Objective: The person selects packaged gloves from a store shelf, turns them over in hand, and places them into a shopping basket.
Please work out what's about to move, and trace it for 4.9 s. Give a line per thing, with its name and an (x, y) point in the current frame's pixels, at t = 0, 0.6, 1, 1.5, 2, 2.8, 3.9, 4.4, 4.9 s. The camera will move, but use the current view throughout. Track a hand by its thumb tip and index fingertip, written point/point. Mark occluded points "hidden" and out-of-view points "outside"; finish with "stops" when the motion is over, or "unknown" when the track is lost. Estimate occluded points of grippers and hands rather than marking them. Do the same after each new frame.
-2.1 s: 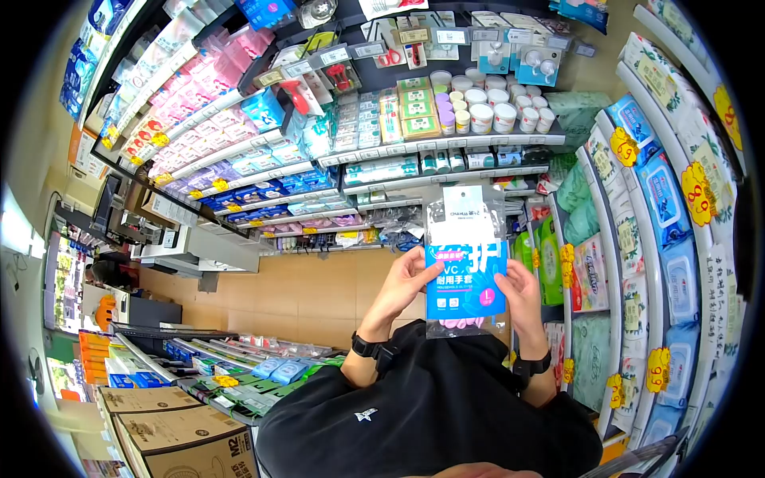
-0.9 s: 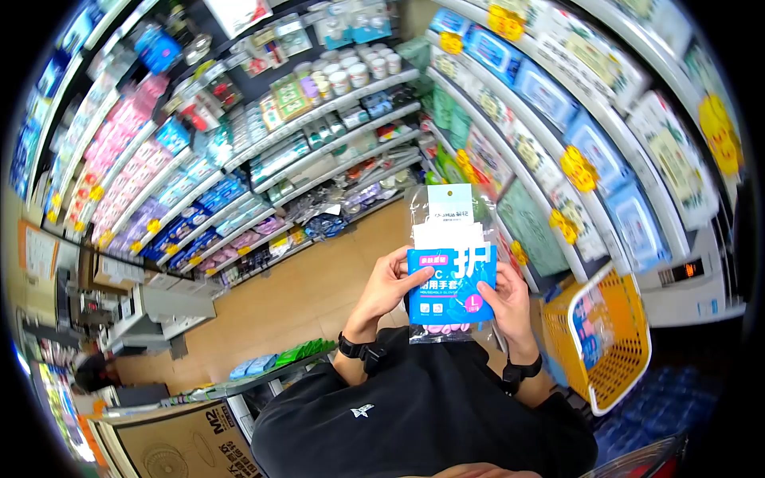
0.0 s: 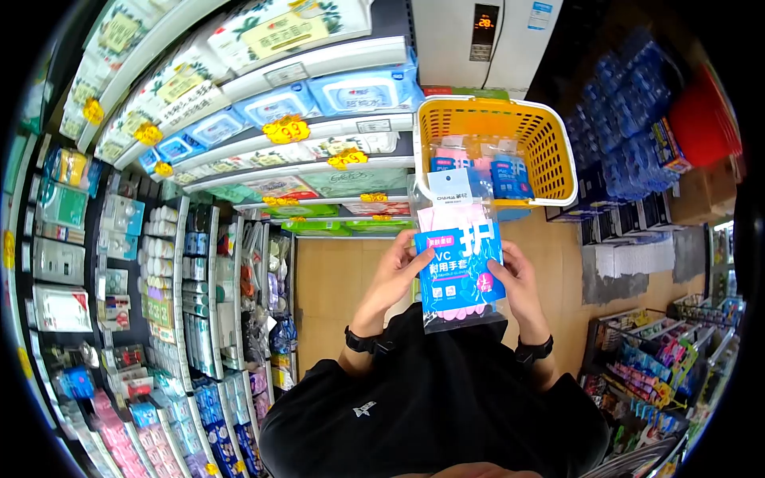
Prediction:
pack of pink PVC gloves: (458, 253) (486, 189) (503, 148) (502, 153) (492, 166) (485, 179) (494, 162) hidden hidden
left hand: (431, 253)/(432, 237) (468, 194)/(453, 167) (493, 145)/(477, 141) (501, 146)/(479, 129) (498, 155)/(477, 145) (493, 173)/(485, 168) (501, 136)/(492, 136) (427, 190)/(423, 171) (312, 390)/(297, 373)
right hand: (490, 263)/(490, 246) (516, 203)/(521, 177) (529, 163)/(528, 140) (518, 166)/(516, 151) (507, 169)/(509, 165) (498, 184)/(485, 155) (498, 158)/(487, 136) (492, 169)/(462, 143) (374, 334)/(333, 308)

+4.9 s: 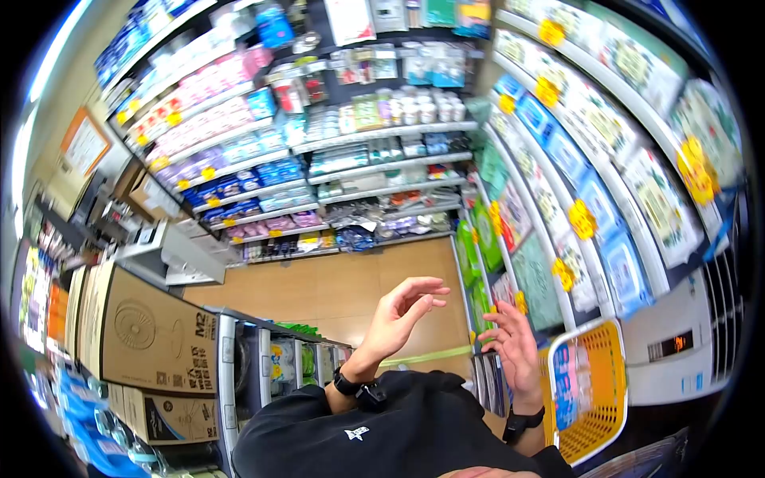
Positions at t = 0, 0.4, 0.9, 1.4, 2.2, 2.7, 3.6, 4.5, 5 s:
left hand: (432, 299)/(440, 282) (340, 290)/(348, 276) (322, 255)/(329, 243) (327, 177)/(329, 171) (298, 139)/(298, 134) (263, 88)/(264, 83) (266, 39)/(257, 38) (271, 34)/(265, 37) (265, 33)/(262, 35)
right hand: (508, 342)/(503, 303) (425, 317)/(420, 278) (406, 254)/(398, 229) (403, 160)/(390, 149) (347, 102)/(340, 93) (312, 71)/(310, 59) (281, 40)/(288, 30) (284, 30)/(288, 27) (278, 28)/(281, 25)

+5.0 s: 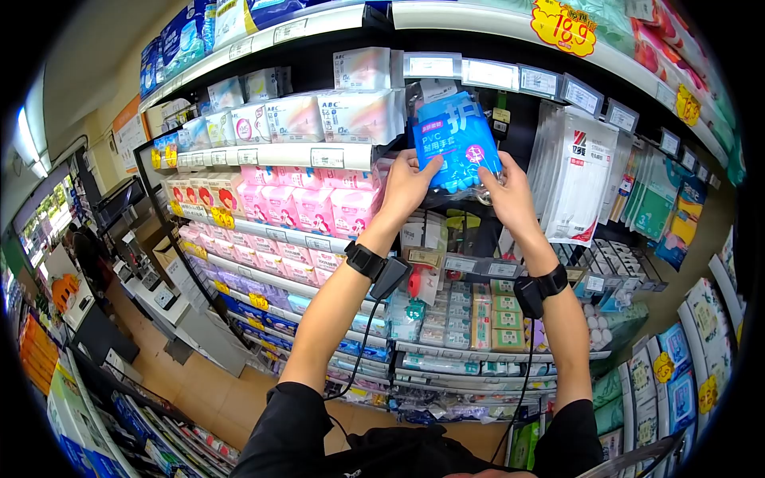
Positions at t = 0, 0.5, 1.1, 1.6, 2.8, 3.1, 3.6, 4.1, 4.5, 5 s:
pack of blue PVC gloves: (455, 142) (457, 150) (459, 160) (464, 198) (526, 404) (538, 444) (550, 465) (544, 473) stops
left hand: (442, 160)/(428, 156) (443, 165)/(424, 154) (440, 180)/(416, 159) (446, 231)/(423, 202) (496, 422)/(497, 404) (509, 460)/(509, 443) outside/(519, 464) outside/(510, 467) outside/(511, 472) outside/(515, 469)
right hand: (480, 169)/(482, 160) (489, 178)/(488, 167) (499, 197)/(498, 180) (500, 262)/(508, 228) (539, 434)/(543, 420) (547, 466)/(552, 453) outside/(562, 471) outside/(558, 477) outside/(564, 477) outside/(566, 476)

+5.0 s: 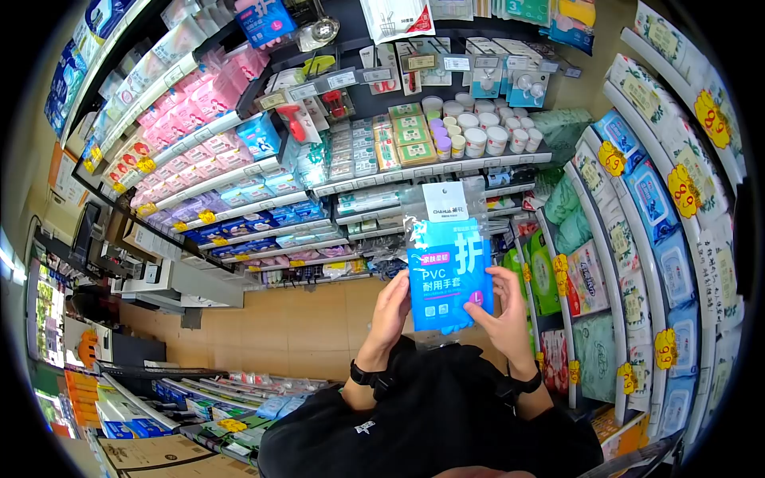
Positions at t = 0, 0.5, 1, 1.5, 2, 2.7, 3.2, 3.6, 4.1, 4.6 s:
pack of blue PVC gloves: (448, 265) (458, 281) (463, 284) (463, 269) (460, 269) (459, 267) (464, 267) (463, 269) (461, 275) (469, 287)
left hand: (402, 279)/(419, 266) (450, 302)/(447, 271) (457, 295)/(448, 275) (439, 285)/(439, 273) (435, 286)/(435, 274) (432, 285)/(433, 273) unknown
right hand: (467, 306)/(488, 271) (466, 314)/(474, 274) (476, 314)/(476, 283) (492, 295)/(494, 275) (491, 296)/(493, 278) (490, 296)/(492, 277) (495, 296)/(497, 277) (494, 298)/(497, 278) (491, 301)/(509, 266) (479, 310)/(482, 274)

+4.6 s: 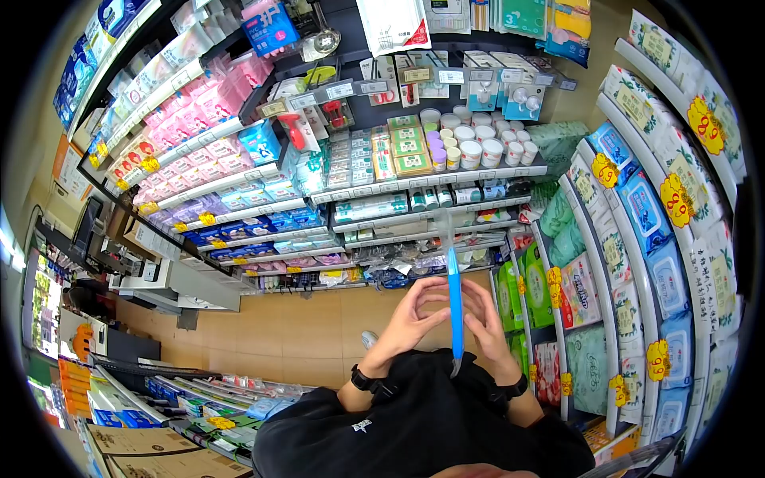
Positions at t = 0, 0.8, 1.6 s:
pack of blue PVC gloves: (454, 294) (455, 285) (546, 352)
left hand: (447, 310)/(444, 283) (435, 283)/(431, 277) (537, 333)/(546, 333)
right hand: (463, 317)/(468, 281) (488, 308)/(487, 285) (538, 387)/(558, 379)

